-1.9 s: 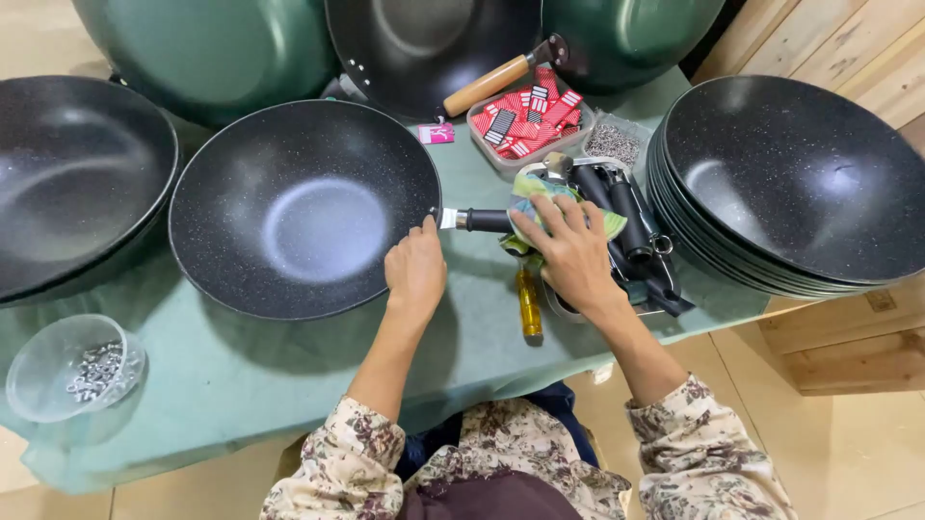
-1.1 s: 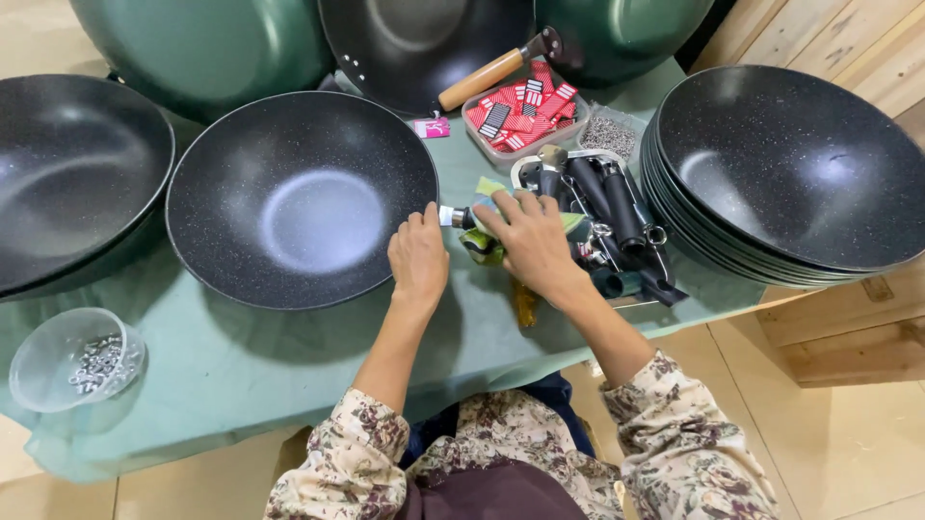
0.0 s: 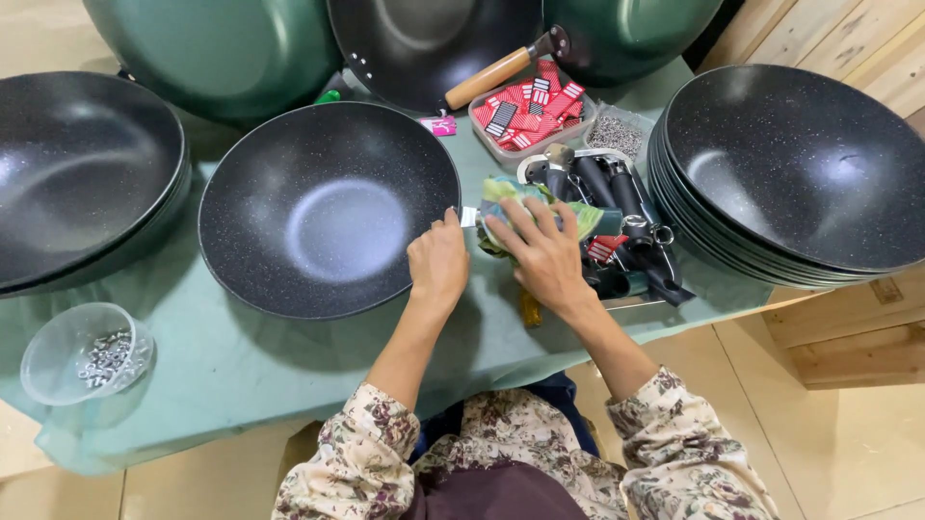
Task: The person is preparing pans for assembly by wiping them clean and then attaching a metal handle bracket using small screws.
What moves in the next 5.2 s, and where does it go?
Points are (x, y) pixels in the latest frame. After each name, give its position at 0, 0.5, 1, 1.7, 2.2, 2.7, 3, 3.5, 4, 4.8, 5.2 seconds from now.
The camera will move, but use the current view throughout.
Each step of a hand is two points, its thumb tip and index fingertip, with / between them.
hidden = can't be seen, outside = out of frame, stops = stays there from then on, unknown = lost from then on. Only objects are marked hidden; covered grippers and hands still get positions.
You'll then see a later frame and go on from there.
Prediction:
green wok with black speckled interior and long black handle: (331, 211) (365, 198) (413, 132) (362, 127) (356, 138) (372, 122) (368, 123) (368, 113) (354, 132) (380, 128) (381, 137)
green and yellow patterned cloth: (529, 218) (501, 265) (496, 206) (332, 147) (354, 188) (393, 187) (415, 179) (443, 159) (415, 174) (262, 122) (299, 47)
left hand: (447, 238)/(447, 215) (472, 209)/(470, 186) (373, 141)/(373, 151) (225, 147)/(251, 171) (224, 167)/(255, 183) (241, 143)/(268, 163) (237, 149)/(265, 169) (251, 156)/(279, 171) (255, 216)/(292, 228) (275, 215)/(294, 246) (270, 225)/(303, 248)
right hand: (524, 238)/(489, 221) (500, 271)/(499, 250) (500, 202)/(511, 170) (354, 172)/(308, 130) (348, 222)/(336, 173) (389, 217)/(385, 170) (412, 207)/(415, 161) (444, 174)/(454, 136) (411, 202)/(425, 162) (261, 180)/(235, 155) (264, 59)/(284, 37)

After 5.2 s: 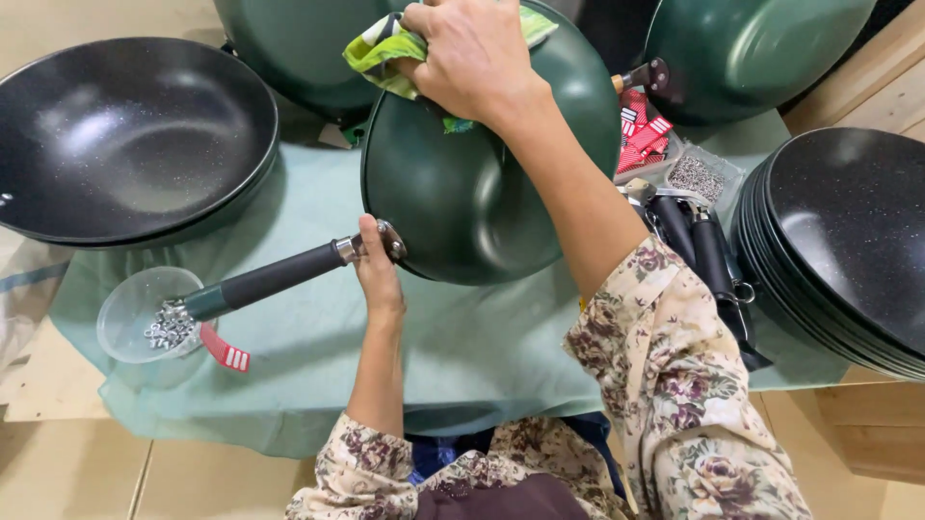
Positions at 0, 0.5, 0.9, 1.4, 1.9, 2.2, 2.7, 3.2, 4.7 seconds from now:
green wok with black speckled interior and long black handle: (486, 149) (486, 155) (473, 153) (462, 149) (458, 148) (460, 146) (454, 151) (457, 150) (451, 158)
green and yellow patterned cloth: (431, 51) (406, 74) (449, 52) (477, 82) (585, 122) (509, 71) (563, 124) (554, 179) (420, 126)
left hand: (363, 220)/(387, 246) (349, 175)/(376, 195) (338, 167)/(370, 184) (329, 165)/(358, 167) (327, 154)/(355, 173) (329, 163)/(355, 160) (330, 157)/(360, 171) (333, 155)/(362, 168) (325, 156)/(356, 171)
right hand: (395, 58)/(418, 39) (370, 94)/(387, 64) (438, 53)/(441, 22) (470, 114)/(474, 55) (586, 117)/(579, 116) (505, 101)/(529, 49) (559, 140)/(584, 108) (547, 193)/(579, 160) (396, 162)/(406, 109)

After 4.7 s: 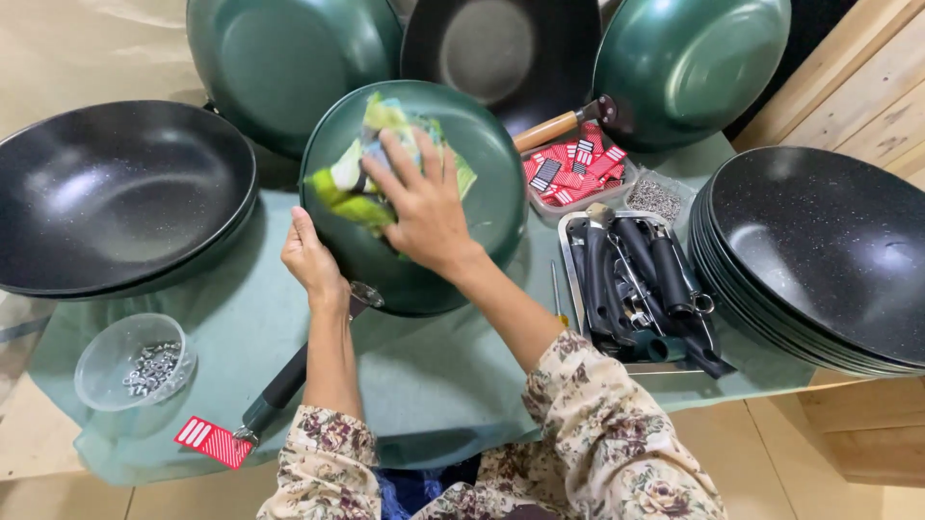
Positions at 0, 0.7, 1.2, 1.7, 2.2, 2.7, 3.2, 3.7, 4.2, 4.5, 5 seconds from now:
green and yellow patterned cloth: (379, 170) (371, 222) (435, 202) (515, 203) (500, 183) (429, 199) (388, 109) (332, 196) (475, 97) (505, 171) (399, 264)
left hand: (294, 201)/(325, 213) (295, 209)/(327, 218) (293, 208)/(324, 217) (297, 202)/(326, 213) (296, 205)/(330, 216) (296, 216)/(326, 212) (294, 219)/(324, 213) (275, 229)/(326, 224) (275, 220)/(336, 222) (277, 219)/(340, 222) (284, 222)/(333, 228)
right hand: (359, 203)/(364, 156) (347, 263)/(338, 233) (418, 229)/(433, 194) (506, 210)/(531, 187) (496, 203)/(520, 167) (419, 233)/(423, 188) (380, 134)/(386, 96) (307, 228)/(310, 202) (463, 98)/(487, 96) (491, 184)/(526, 165) (378, 290)/(379, 250)

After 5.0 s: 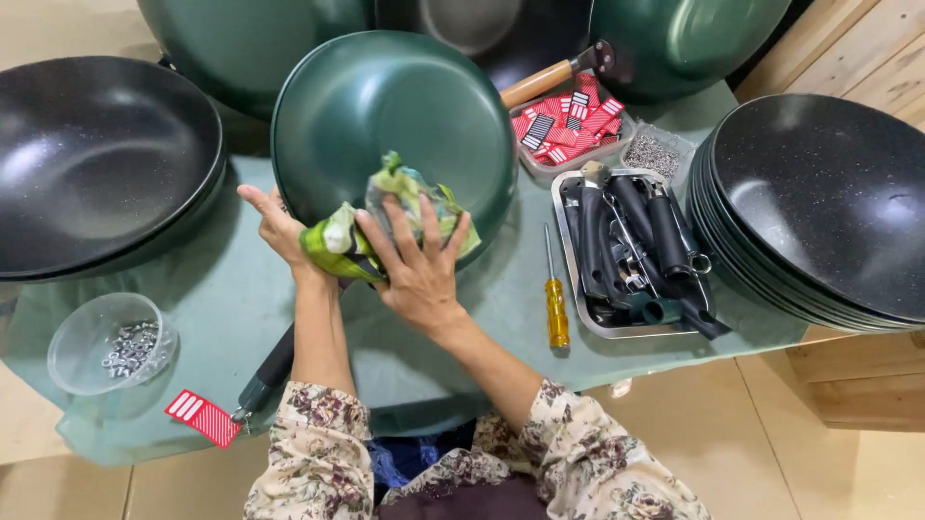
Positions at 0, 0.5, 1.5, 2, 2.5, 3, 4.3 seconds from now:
green and yellow patterned cloth: (382, 231) (460, 187) (486, 114) (475, 58) (333, 157) (398, 127) (435, 180)
left hand: (251, 188)/(308, 194) (249, 174)/(310, 182) (259, 182)/(310, 174) (258, 181)/(309, 175) (252, 183)/(308, 192) (251, 185)/(310, 184) (256, 175)/(311, 183)
right hand: (360, 259)/(358, 216) (433, 203)/(470, 165) (479, 133)/(504, 107) (474, 67)/(478, 67) (333, 206)/(309, 161) (384, 167)/(394, 110) (419, 216)/(433, 171)

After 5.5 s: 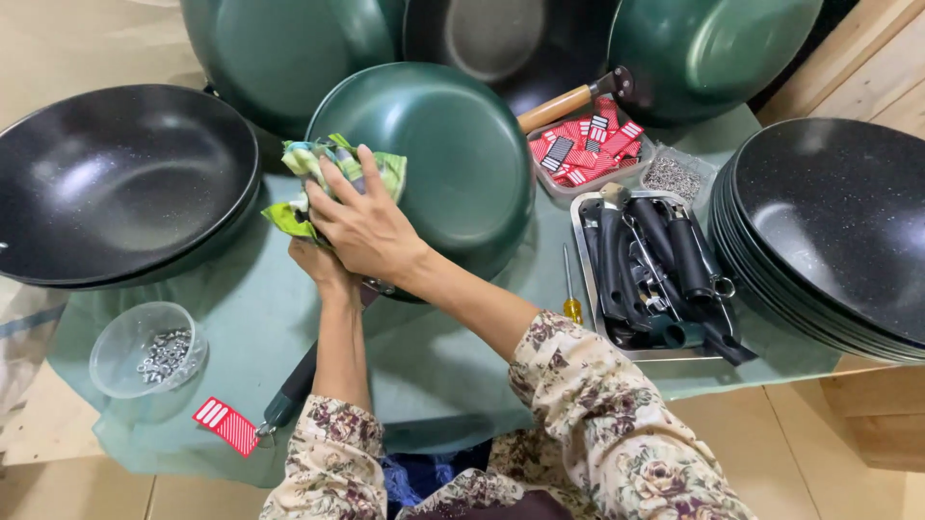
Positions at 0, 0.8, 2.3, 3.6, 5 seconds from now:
green and yellow patterned cloth: (327, 185) (515, 108) (386, 206) (428, 186) (439, 193)
left hand: (286, 210)/(331, 203) (286, 201)/(332, 195) (290, 209)/(336, 227) (284, 198)/(338, 205) (288, 200)/(334, 196)
right hand: (327, 219)/(313, 201) (512, 108)/(518, 120) (368, 240)/(361, 200) (402, 216)/(411, 173) (415, 226)/(422, 184)

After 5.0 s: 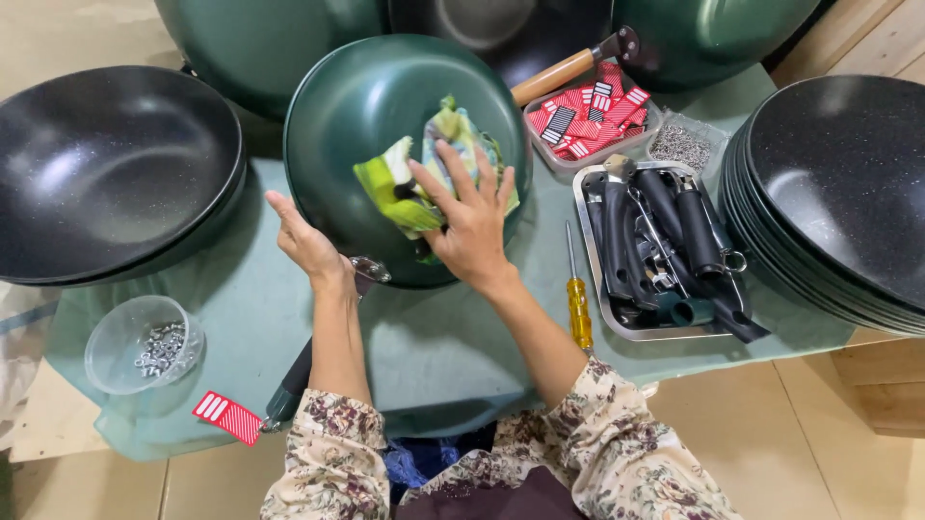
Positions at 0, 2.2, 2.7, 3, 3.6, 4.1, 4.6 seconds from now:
green wok with black speckled interior and long black handle: (408, 160) (574, 167) (525, 214) (491, 223) (467, 212) stops
green and yellow patterned cloth: (428, 173) (628, 27) (677, 170) (616, 235) (534, 302) (525, 302) (525, 303)
left hand: (267, 188)/(317, 181) (482, 186)/(485, 170) (486, 196)/(485, 197) (439, 230)/(429, 229) (394, 295)/(386, 285) (340, 276)/(333, 265) (394, 276)/(385, 258)
right hand: (404, 210)/(410, 164) (623, 38)/(628, 4) (671, 185)/(653, 151) (615, 247)/(610, 214) (533, 302)/(538, 298) (525, 299)/(526, 302) (522, 301)/(524, 302)

